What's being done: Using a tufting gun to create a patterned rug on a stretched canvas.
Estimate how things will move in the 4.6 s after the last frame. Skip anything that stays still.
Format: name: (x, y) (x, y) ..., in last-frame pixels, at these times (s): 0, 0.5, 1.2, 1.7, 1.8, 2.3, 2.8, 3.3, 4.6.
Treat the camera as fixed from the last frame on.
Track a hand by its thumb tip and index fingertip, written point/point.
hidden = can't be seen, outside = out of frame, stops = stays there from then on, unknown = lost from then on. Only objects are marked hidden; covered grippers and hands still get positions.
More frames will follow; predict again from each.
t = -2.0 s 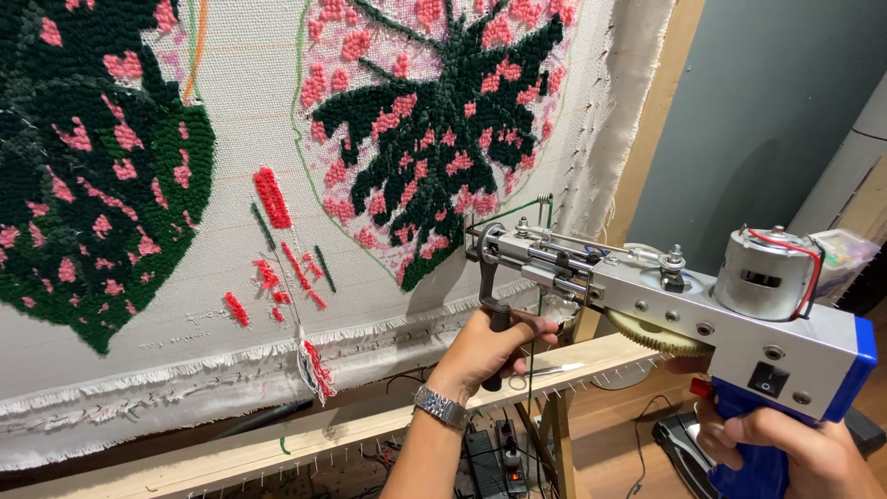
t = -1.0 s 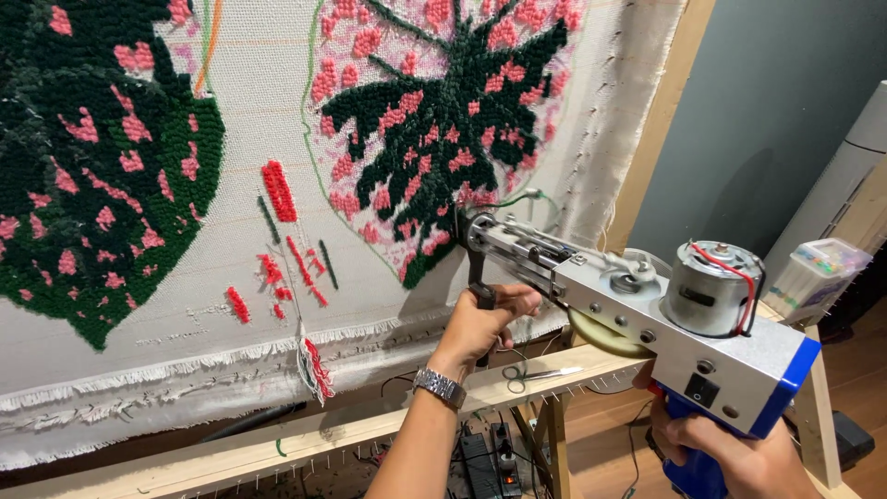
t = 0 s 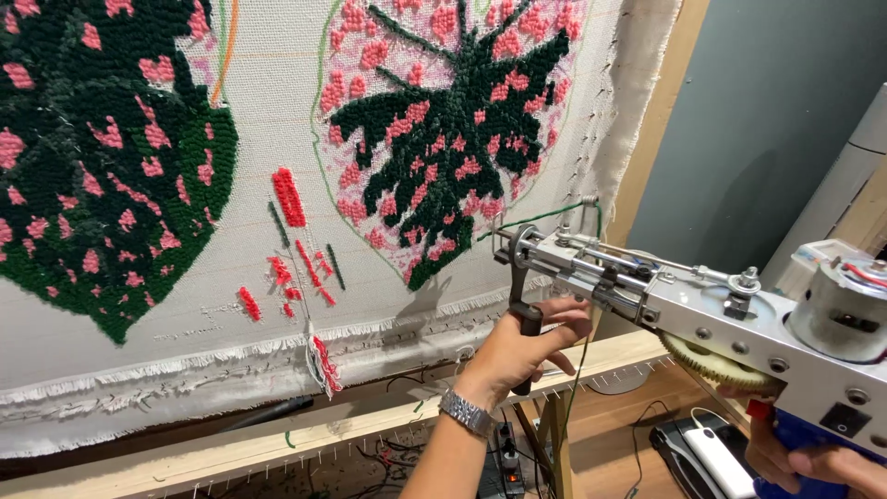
silver and blue tufting gun: (737, 330) (603, 331) (560, 401) (562, 425) (560, 421) (564, 398) (563, 413) stops
small metal scissors: (536, 373) (536, 373) (575, 297) (609, 233) (581, 230) (544, 237) (528, 242) stops
left hand: (574, 334)/(580, 302) (456, 324)/(459, 327) (438, 340)/(431, 336) (430, 325)/(435, 292) (438, 330)/(437, 291) (441, 339)/(434, 332) (446, 337)/(432, 340) (439, 336)/(434, 333) (443, 329)/(443, 320)

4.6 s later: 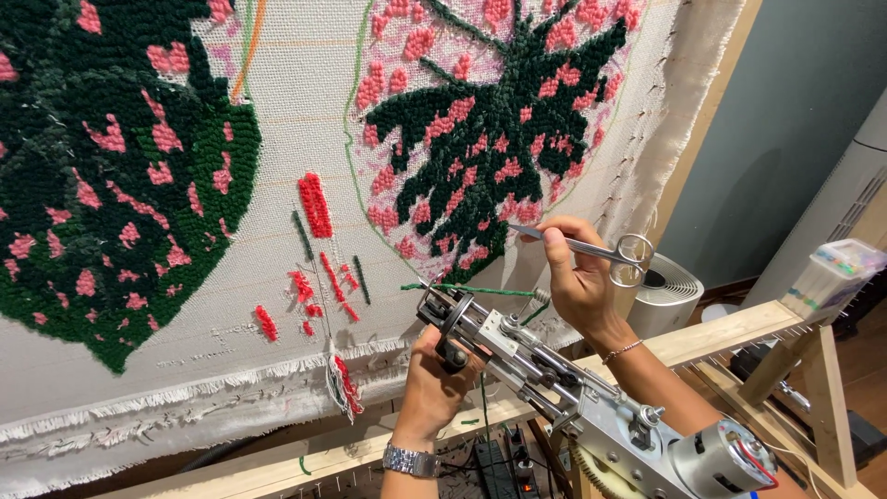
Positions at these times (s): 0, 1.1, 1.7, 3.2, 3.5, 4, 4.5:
small metal scissors: (590, 249) (579, 246) (576, 245) (591, 250) (594, 249) (594, 250) (566, 244)
left hand: (483, 348)/(479, 335) (483, 347)/(478, 331) (484, 346)/(478, 336) (480, 338)/(479, 344) (478, 339)/(477, 334) (460, 331)/(478, 334) (458, 331)/(475, 327)
right hand: (550, 235)/(540, 229) (538, 233)/(531, 226) (539, 233)/(531, 226) (550, 235)/(541, 228) (549, 234)/(539, 227) (550, 235)/(539, 230) (532, 232)/(527, 224)

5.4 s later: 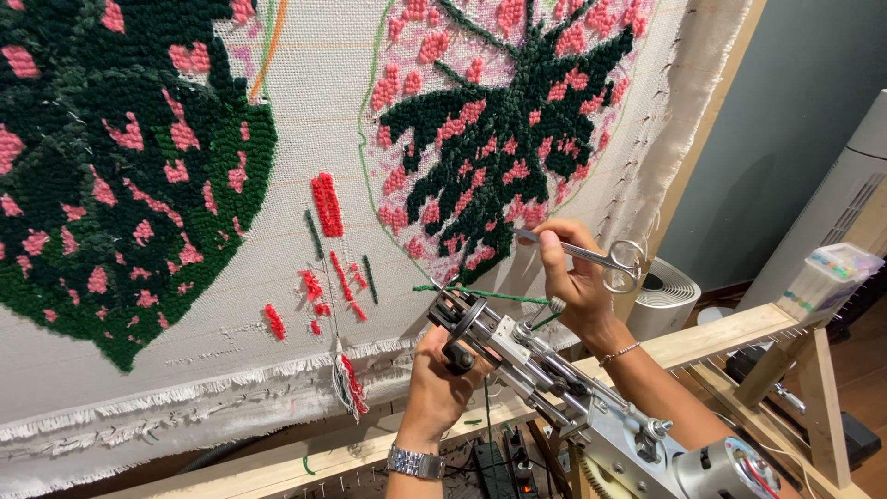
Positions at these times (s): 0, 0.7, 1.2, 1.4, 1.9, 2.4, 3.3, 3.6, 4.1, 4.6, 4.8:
silver and blue tufting gun: (635, 462) (628, 459) (627, 462) (627, 462) (627, 462) (626, 463) (616, 447) (630, 433) (657, 397) (730, 342) (744, 356)
small metal scissors: (585, 254) (589, 252) (580, 252) (589, 252) (583, 251) (596, 273) hidden hidden (549, 393) stops
left hand: (453, 324)/(480, 323) (468, 334)/(479, 334) (453, 330)/(480, 326) (437, 330)/(478, 327) (442, 323)/(476, 323) (441, 325)/(473, 317) (461, 337)/(464, 323) (478, 341)/(463, 345) (491, 344)/(484, 336) (557, 345)/(556, 345) (561, 357)/(562, 358)
right hand: (546, 239)/(537, 230) (550, 238)/(540, 231) (544, 238)/(538, 229) (550, 237)/(543, 229) (548, 238)/(539, 230) (557, 258)/(540, 257) (542, 356)/(547, 350) (584, 374)/(576, 359) (798, 416)/(754, 381) (820, 435)/(740, 416) (799, 439)/(738, 428)

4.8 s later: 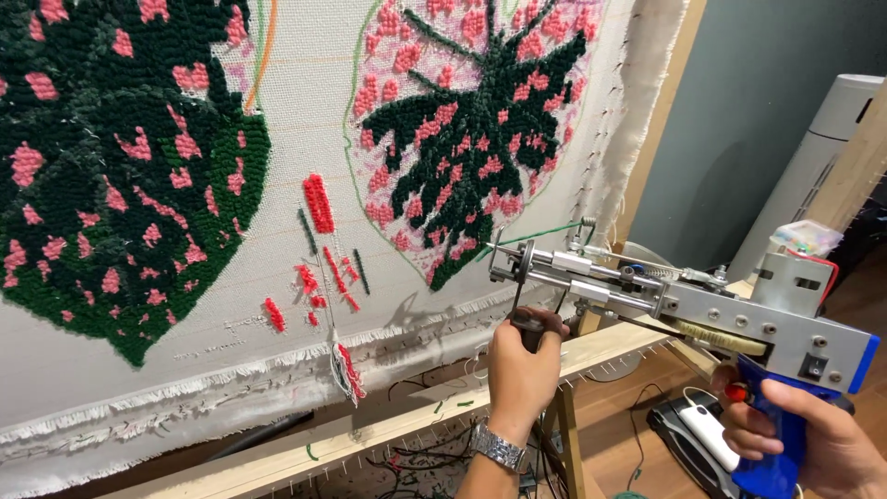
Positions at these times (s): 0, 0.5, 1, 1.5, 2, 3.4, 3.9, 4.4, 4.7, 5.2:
silver and blue tufting gun: (710, 310) (704, 319) (689, 321) (680, 317) (646, 311) (700, 328) (731, 332) (763, 335) (758, 339) (755, 330)
left hand: (552, 324)/(552, 326) (556, 326)/(549, 330) (555, 321)/(546, 325) (550, 316)/(542, 322) (538, 294)/(532, 299) (582, 326)/(589, 315) (603, 325)/(603, 325) (614, 333)/(619, 336) (607, 346)/(602, 350) (619, 331)/(620, 328)
right hand: (766, 382)/(716, 382) (746, 398)/(726, 389) (721, 396)/(716, 386) (710, 392)/(704, 384) (667, 383)/(662, 376) (741, 418)/(741, 394) (765, 424)/(761, 402) (804, 429)/(780, 394) (797, 429)/(768, 401) (793, 424)/(758, 397)

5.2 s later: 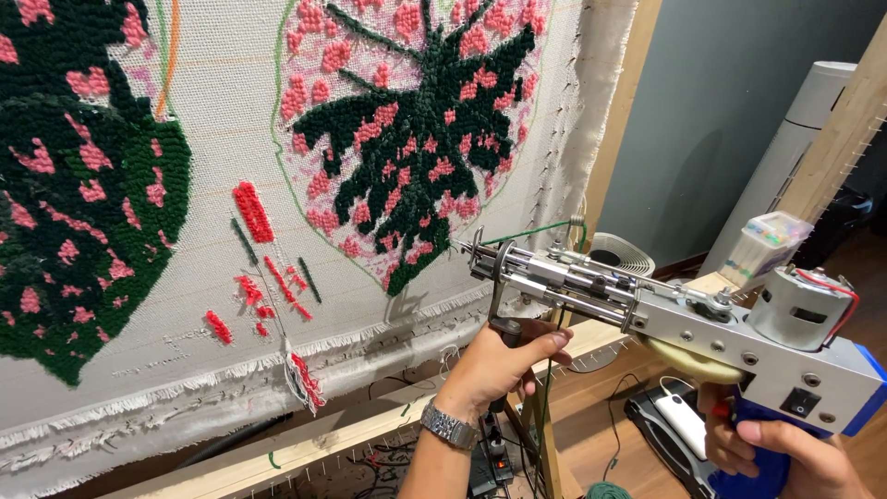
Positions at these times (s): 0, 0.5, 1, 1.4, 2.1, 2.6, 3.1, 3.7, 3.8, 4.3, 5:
silver and blue tufting gun: (704, 333) (686, 334) (654, 327) (642, 323) (611, 322) (614, 318) (616, 311) (640, 308) (658, 310) (685, 321) (677, 324)
left hand: (561, 339)/(566, 333) (538, 347)/(549, 349) (520, 346)/(512, 352) (534, 336)/(512, 352) (522, 315)/(509, 308) (522, 309)/(513, 299) (521, 307)/(511, 298) (523, 312)/(515, 289) (540, 317)/(526, 294) (550, 317)/(557, 302) (548, 334)/(556, 336)
right hand: (744, 426)/(714, 397) (729, 427)/(708, 402) (695, 417)/(690, 397) (683, 408)/(683, 392) (642, 411)/(632, 388) (648, 407)/(641, 392) (643, 402)/(630, 377) (679, 408)/(661, 375) (698, 415)/(684, 379) (725, 419)/(717, 388) (723, 422)/(713, 391)

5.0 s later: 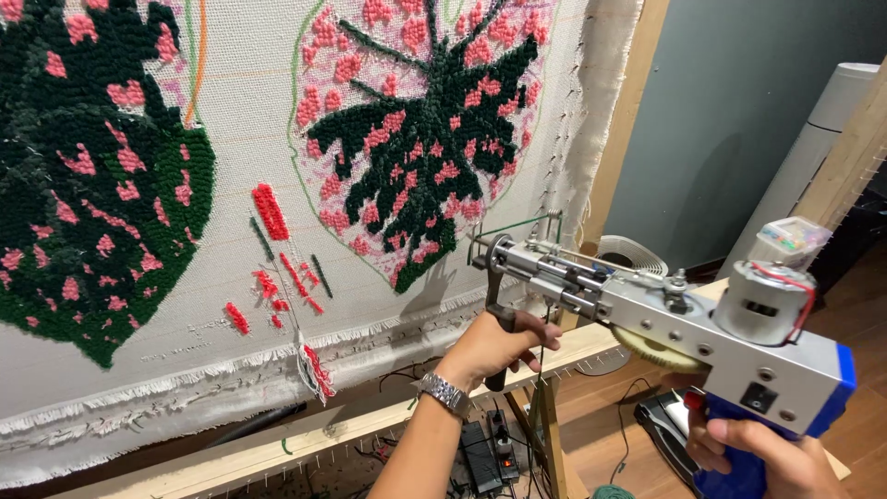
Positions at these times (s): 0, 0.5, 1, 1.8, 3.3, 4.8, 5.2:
silver and blue tufting gun: (674, 324) (648, 322) (633, 316) (616, 309) (625, 304) (612, 329) (556, 317)
left hand: (545, 331)/(553, 333) (529, 344)/(533, 350) (528, 336)/(528, 338) (518, 308)/(525, 301) (529, 292)/(529, 287) (468, 323)/(470, 321) (428, 311)/(420, 319)
right hand: (718, 422)/(712, 391) (692, 418)/(686, 400) (672, 410)/(660, 388) (645, 404)/(633, 377) (660, 400)/(649, 366) (745, 351)/(650, 297) (526, 367)/(526, 357)

